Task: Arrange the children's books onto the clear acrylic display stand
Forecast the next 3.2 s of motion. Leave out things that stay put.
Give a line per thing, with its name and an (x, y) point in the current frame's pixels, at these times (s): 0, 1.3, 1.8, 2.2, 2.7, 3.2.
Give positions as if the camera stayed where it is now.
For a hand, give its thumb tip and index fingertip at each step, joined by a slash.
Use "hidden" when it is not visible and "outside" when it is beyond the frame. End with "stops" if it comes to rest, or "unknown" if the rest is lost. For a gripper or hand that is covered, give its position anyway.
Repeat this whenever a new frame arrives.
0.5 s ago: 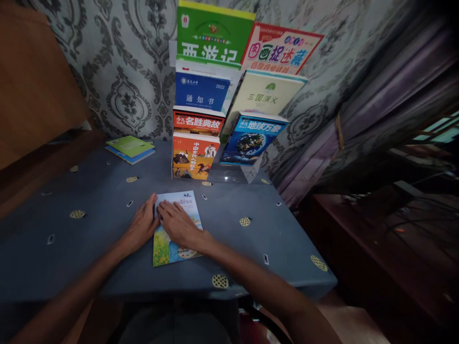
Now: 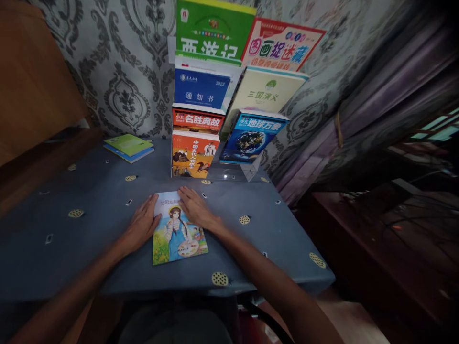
left hand: (159, 214)/(158, 197) (190, 250)/(193, 255) (167, 213)/(169, 206) (160, 208)/(159, 199) (155, 202)/(154, 199) (160, 203)/(161, 200)
right hand: (179, 202)/(175, 192) (182, 222)/(178, 209) (182, 253)/(174, 235) (164, 266)/(164, 230) (162, 256)/(164, 226) (170, 243)/(170, 223)

